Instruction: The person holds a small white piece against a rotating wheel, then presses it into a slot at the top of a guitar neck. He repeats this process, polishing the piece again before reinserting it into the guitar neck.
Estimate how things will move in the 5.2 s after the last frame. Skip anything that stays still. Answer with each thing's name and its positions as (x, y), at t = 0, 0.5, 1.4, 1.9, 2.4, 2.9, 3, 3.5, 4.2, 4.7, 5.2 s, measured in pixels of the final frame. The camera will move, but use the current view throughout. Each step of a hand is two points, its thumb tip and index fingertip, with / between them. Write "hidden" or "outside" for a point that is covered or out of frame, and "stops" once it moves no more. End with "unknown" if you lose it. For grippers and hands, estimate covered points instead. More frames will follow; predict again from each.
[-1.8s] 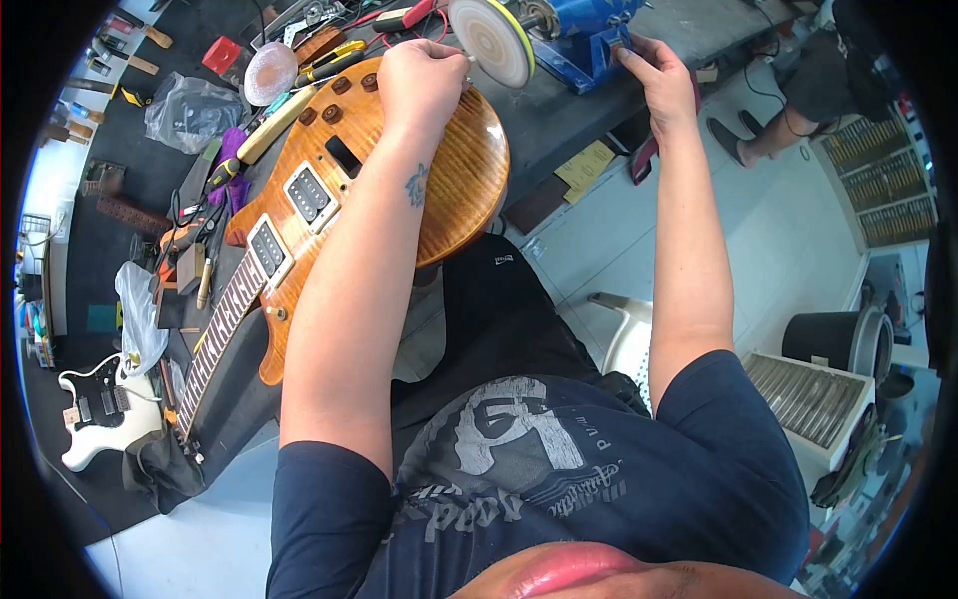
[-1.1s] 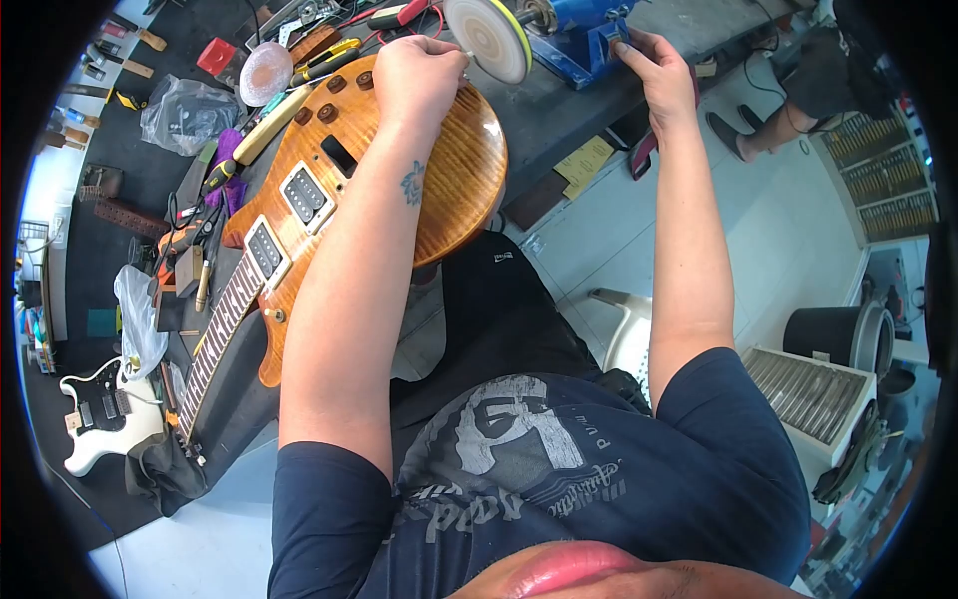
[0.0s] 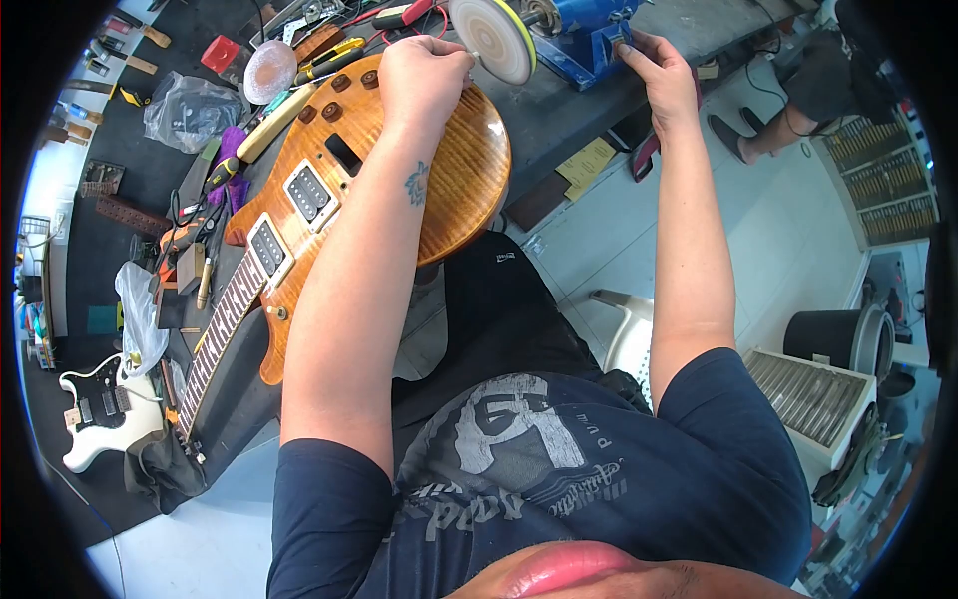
small white guitar nut: (473, 54) (473, 53) (476, 53) (476, 54) (478, 55) (440, 57) (380, 90) (202, 359) (190, 422) (192, 461) (178, 439)
left hand: (466, 57)/(465, 57) (468, 56)/(461, 57) (469, 57)/(463, 57) (470, 57)/(465, 55) (470, 60)/(464, 58) (434, 62)/(429, 60) (378, 103)/(372, 94) (198, 374)/(188, 360) (191, 433)/(189, 411) (201, 478)/(187, 460) (185, 448)/(175, 442)

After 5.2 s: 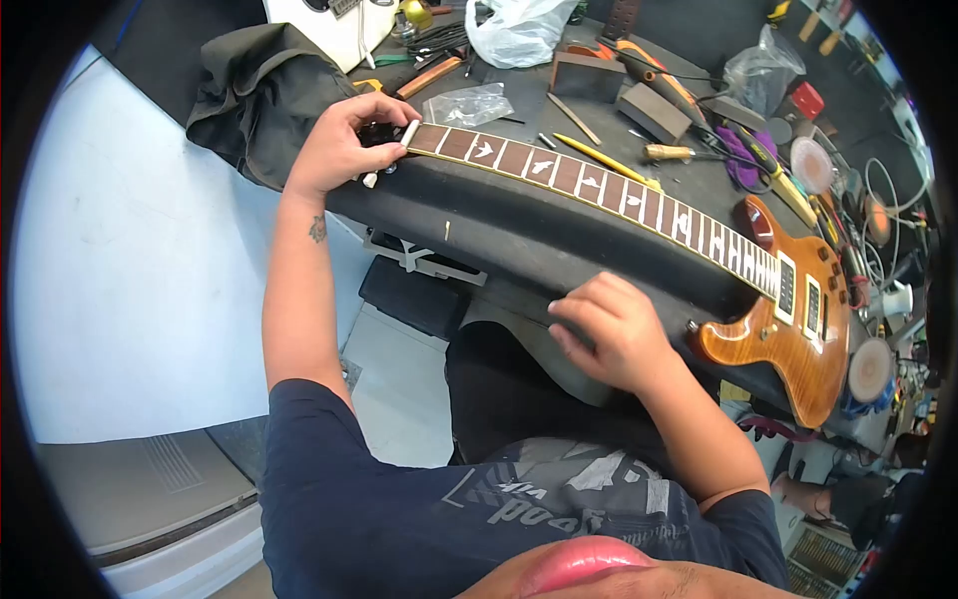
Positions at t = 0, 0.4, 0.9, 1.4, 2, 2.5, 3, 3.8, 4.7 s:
left hand: (398, 152)/(398, 128) (396, 155)/(405, 132) (399, 152)/(409, 136) (400, 152)/(411, 136) (396, 155)/(411, 137) (402, 155)/(412, 138) (403, 157)/(413, 137) (407, 162)/(407, 139) (403, 155)/(416, 136)
right hand: (562, 331)/(566, 312) (558, 311)/(558, 287) (555, 308)/(556, 285) (553, 305)/(555, 282) unknown

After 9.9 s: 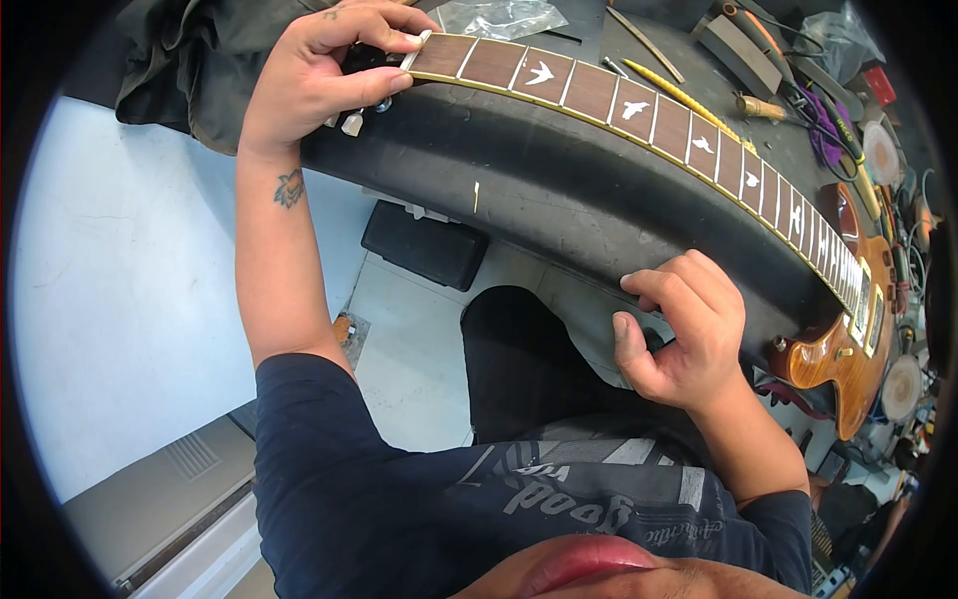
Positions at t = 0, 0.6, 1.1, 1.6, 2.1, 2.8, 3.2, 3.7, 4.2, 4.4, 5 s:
small white guitar nut: (415, 51) (412, 54) (413, 52) (414, 52) (415, 52) (365, 2) (769, 243) (900, 392) (904, 401) (901, 416) (889, 459)
left hand: (404, 85)/(403, 55) (401, 89)/(402, 57) (404, 88)/(407, 54) (410, 91)/(410, 57) (408, 94)/(406, 61) (353, 28)/outside (745, 266)/(766, 246) (899, 400)/(900, 383) (904, 403)/(906, 397) (908, 412)/(909, 407) (889, 459)/(890, 449)

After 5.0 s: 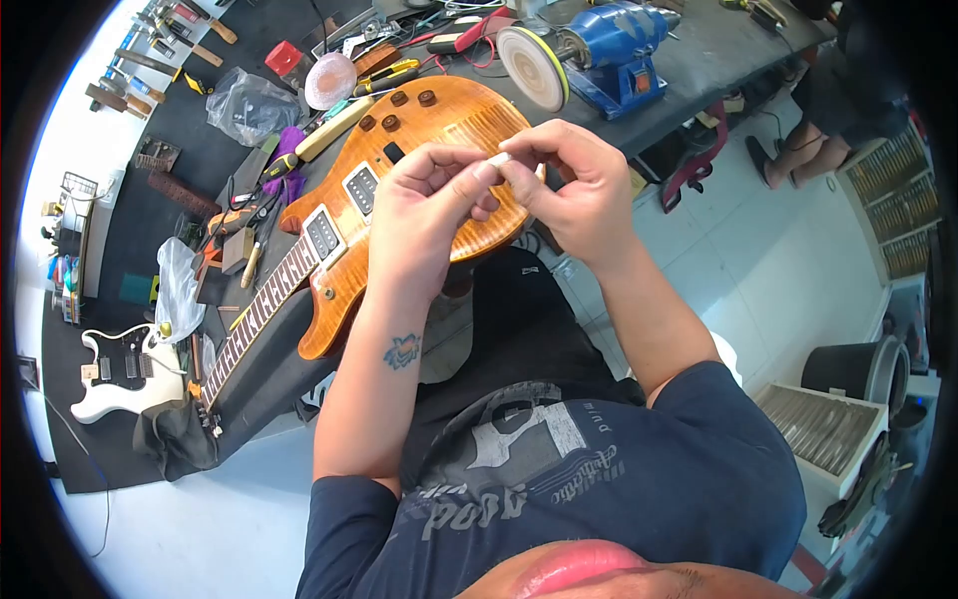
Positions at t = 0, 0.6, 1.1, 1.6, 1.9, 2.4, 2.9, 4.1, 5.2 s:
small white guitar nut: (498, 159) (501, 105) (513, 79) stops
left hand: (485, 165)/(482, 158) (501, 111)/(496, 106) (511, 83)/(511, 84) stops
right hand: (511, 167)/(511, 148) (668, 78)/(662, 70) (655, 67)/(661, 66) (649, 67)/(653, 66) stops

